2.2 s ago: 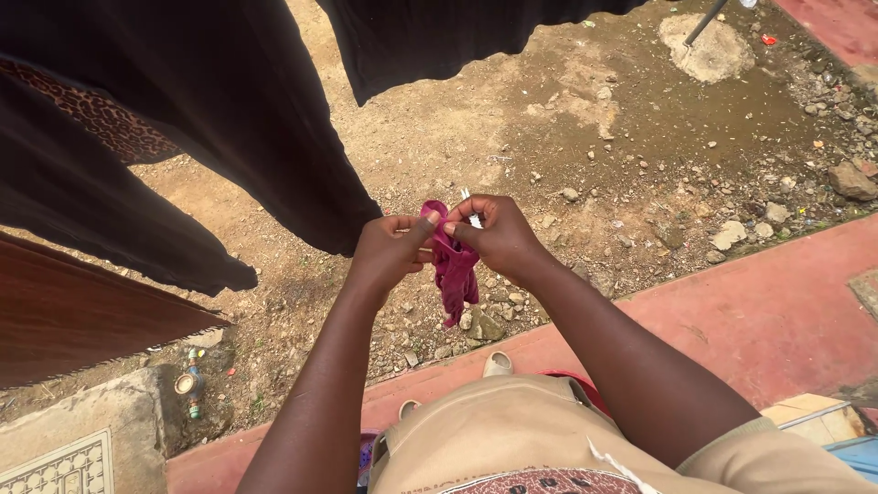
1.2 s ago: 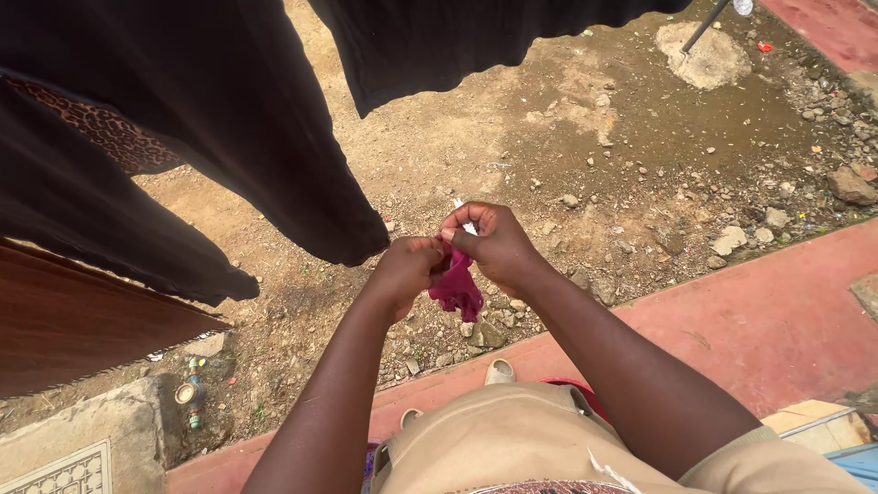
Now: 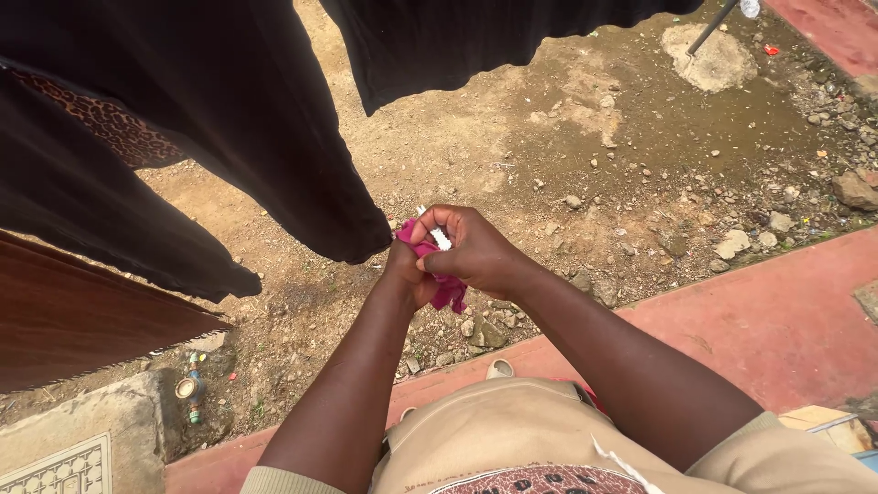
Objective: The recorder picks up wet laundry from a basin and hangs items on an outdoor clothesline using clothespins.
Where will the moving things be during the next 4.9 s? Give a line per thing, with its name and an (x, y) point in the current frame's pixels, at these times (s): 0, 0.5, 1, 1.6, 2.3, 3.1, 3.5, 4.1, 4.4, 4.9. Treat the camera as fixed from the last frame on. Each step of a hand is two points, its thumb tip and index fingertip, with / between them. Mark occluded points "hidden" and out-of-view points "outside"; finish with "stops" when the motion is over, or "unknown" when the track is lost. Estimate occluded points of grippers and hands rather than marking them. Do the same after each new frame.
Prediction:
small magenta shirt: (439, 279) (403, 257) (410, 242) (403, 261) (399, 261) (461, 266) (432, 229) (423, 221) (402, 242) (417, 281)
white clothespin: (435, 232) (432, 247) (446, 235) (407, 289) (426, 257) (501, 225) (493, 232) hidden hidden hidden
left hand: (439, 222)/(455, 222) (414, 225)/(436, 236) (447, 230)/(451, 237) (424, 212)/(437, 221) (409, 217)/(433, 228) (457, 248)/(473, 253) (417, 189)/(437, 185) (392, 180)/(415, 178) (335, 203)/(362, 199) (340, 245)/(350, 258)
right hand: (421, 264)/(413, 242) (420, 289)/(411, 269) (432, 254)/(428, 244) (395, 318)/(391, 309) (415, 283)/(415, 276) (477, 231)/(482, 232) (485, 214)/(480, 217) (446, 257)/(442, 260) (504, 235)/(490, 233) (493, 217)/(487, 218)

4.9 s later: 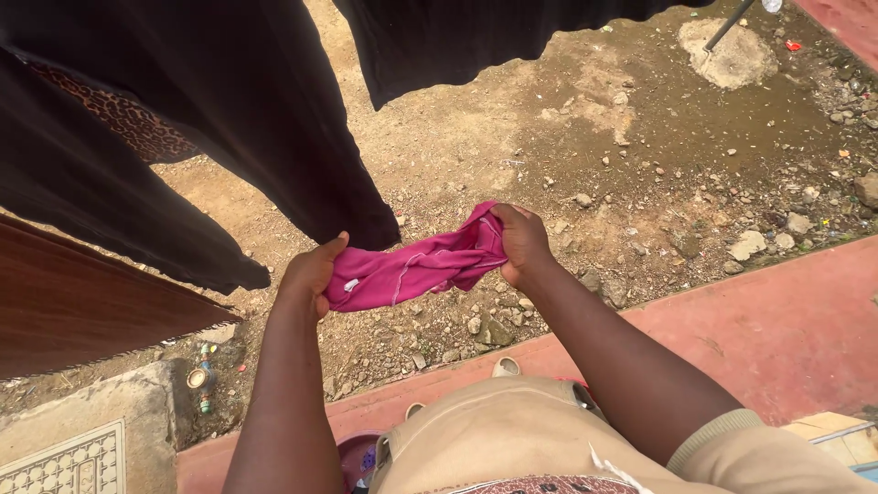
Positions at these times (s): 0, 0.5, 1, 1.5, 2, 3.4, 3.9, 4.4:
small magenta shirt: (418, 268) (462, 273) (465, 294) (451, 288) (421, 265) (385, 236) (370, 249) (364, 282)
white clothespin: hidden hidden (474, 234) (447, 238) (440, 241) (414, 233) (408, 247) (389, 258)
left hand: (343, 231)/(353, 245) (403, 242)/(411, 253) (458, 248)/(464, 240) (451, 246)/(461, 247) (416, 221)/(421, 224) (402, 203)/(402, 207) (388, 229)/(387, 227) (383, 247)/(385, 246)
right hand: (495, 205)/(489, 206) (466, 224)/(462, 226) (451, 238)/(454, 244) (423, 249)/(426, 251) (428, 261)/(419, 252) (401, 268)/(397, 249) (384, 258)/(395, 245) (367, 276)/(370, 263)

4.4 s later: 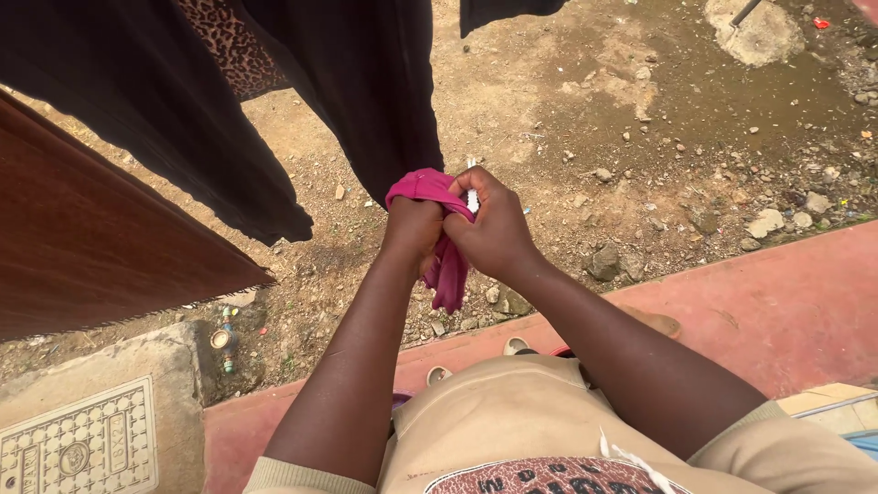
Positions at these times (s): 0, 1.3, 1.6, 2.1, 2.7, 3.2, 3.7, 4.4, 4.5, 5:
small magenta shirt: (439, 220) (501, 196) (504, 199) (495, 191) (484, 218) (480, 179) (481, 206) (473, 200) stops
white clothespin: (472, 192) (533, 177) (555, 149) (536, 159) (520, 167) (527, 144) (502, 171) (512, 163) (515, 164) (517, 172)
left hand: (453, 189)/(454, 189) (492, 171)/(510, 176) (494, 176)/(500, 175) (490, 185)/(491, 156) (472, 171)/(472, 170) (486, 164)/(493, 166) (476, 163)/(484, 152) (483, 176)/(495, 176) (481, 177)/(492, 175) (475, 186)/(475, 184)
right hand: (450, 210)/(453, 196) (512, 208)/(508, 182) (517, 192)/(531, 175) (509, 176)/(510, 163) (492, 184)/(491, 175) (490, 190)/(499, 152) (483, 191)/(479, 182) (485, 190)/(492, 174) (489, 190)/(494, 180) (489, 196)/(497, 193)

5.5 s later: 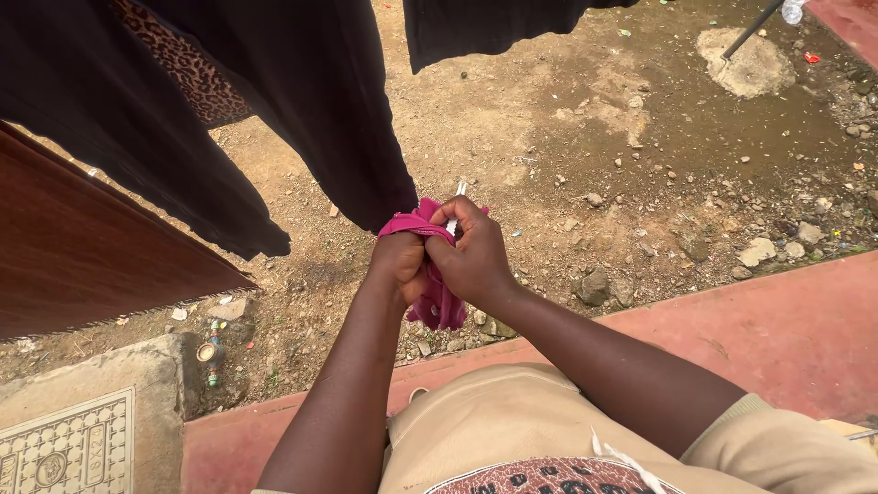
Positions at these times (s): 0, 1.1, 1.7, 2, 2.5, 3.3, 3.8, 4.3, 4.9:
small magenta shirt: (429, 254) (451, 236) (455, 218) (459, 238) (488, 242) (457, 257) (445, 250) (442, 254) (492, 281)
white clothespin: (457, 209) (521, 163) (522, 175) (522, 181) hidden hidden (482, 227) (484, 212) (488, 193)
left hand: (436, 221)/(441, 217) (439, 219)/(457, 203) (282, 190)/(286, 195) (279, 206)/(269, 211) (338, 190)/(332, 196) (451, 198)/(460, 211) (433, 194)/(444, 203) (405, 202)/(401, 212) (477, 234)/(488, 231)
right hand: (431, 234)/(435, 225) (480, 193)/(486, 192) (491, 187)/(503, 182) (495, 190)/(508, 175) (500, 178)/(503, 175) (497, 193)/(501, 191) (451, 250)/(466, 245) (469, 212)/(468, 210) (463, 223)/(471, 216)

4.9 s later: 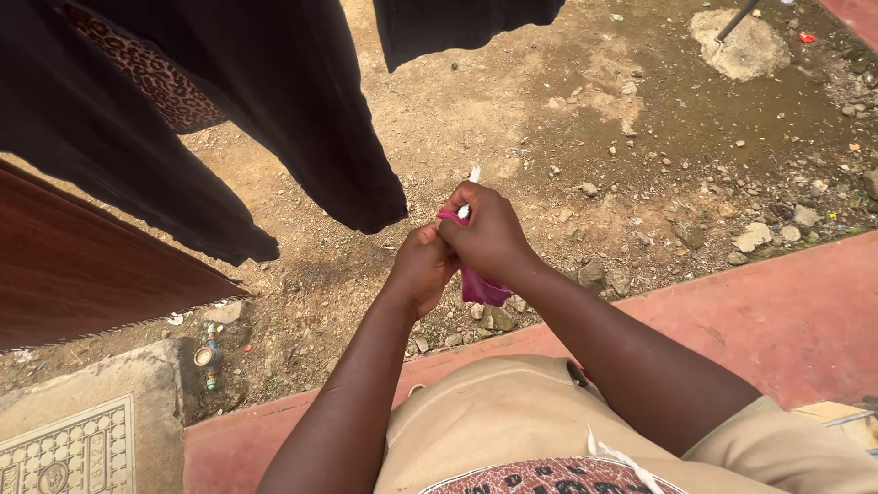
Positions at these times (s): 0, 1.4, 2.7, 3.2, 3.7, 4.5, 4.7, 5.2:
small magenta shirt: (477, 281) (427, 210) (433, 216) (430, 235) (424, 215) (421, 213) (415, 209) (432, 225)
white clothespin: (469, 192) (460, 174) (465, 169) (459, 171) (449, 169) (456, 171) (451, 172) (460, 172)
left hand: (461, 234)/(472, 230) (427, 193)/(435, 179) (441, 189)/(455, 189) (435, 200)/(445, 193) (415, 194)/(430, 187) (423, 204)/(431, 192) (418, 193)/(419, 189) (439, 202)/(434, 192)
right hand: (445, 223)/(453, 216) (434, 216)/(434, 196) (434, 228)/(438, 197) (438, 209)/(437, 207) (432, 223)/(429, 212) stops

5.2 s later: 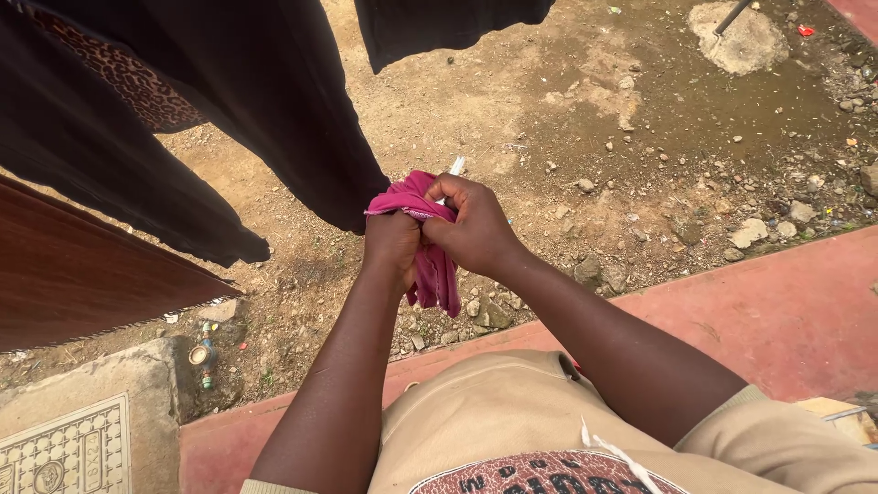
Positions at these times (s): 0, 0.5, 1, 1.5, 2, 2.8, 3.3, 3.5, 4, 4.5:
small magenta shirt: (425, 226) (428, 216) (431, 225) (432, 224) (432, 227) (482, 226) (469, 238) (462, 238) (464, 255) (470, 247)
white clothespin: (454, 173) (456, 172) (476, 177) (472, 180) (465, 179) (493, 176) (509, 174) (498, 188) (497, 191) (504, 186)
left hand: (433, 203)/(428, 193) (435, 205)/(436, 193) (443, 207)/(447, 190) (436, 212)/(446, 199) (439, 205)/(450, 185) (406, 183)/(408, 204) (422, 181)/(410, 209) (435, 185)/(419, 213) (418, 189)/(426, 205) (444, 215)/(439, 225)
right hand: (430, 223)/(425, 214) (429, 221)/(427, 215) (439, 212)/(444, 195) (434, 229)/(438, 194) (446, 226)/(443, 217) (494, 199)/(492, 199) (456, 200)/(471, 192) (447, 214)/(461, 208) (461, 222)/(465, 202) (454, 220)/(460, 203)

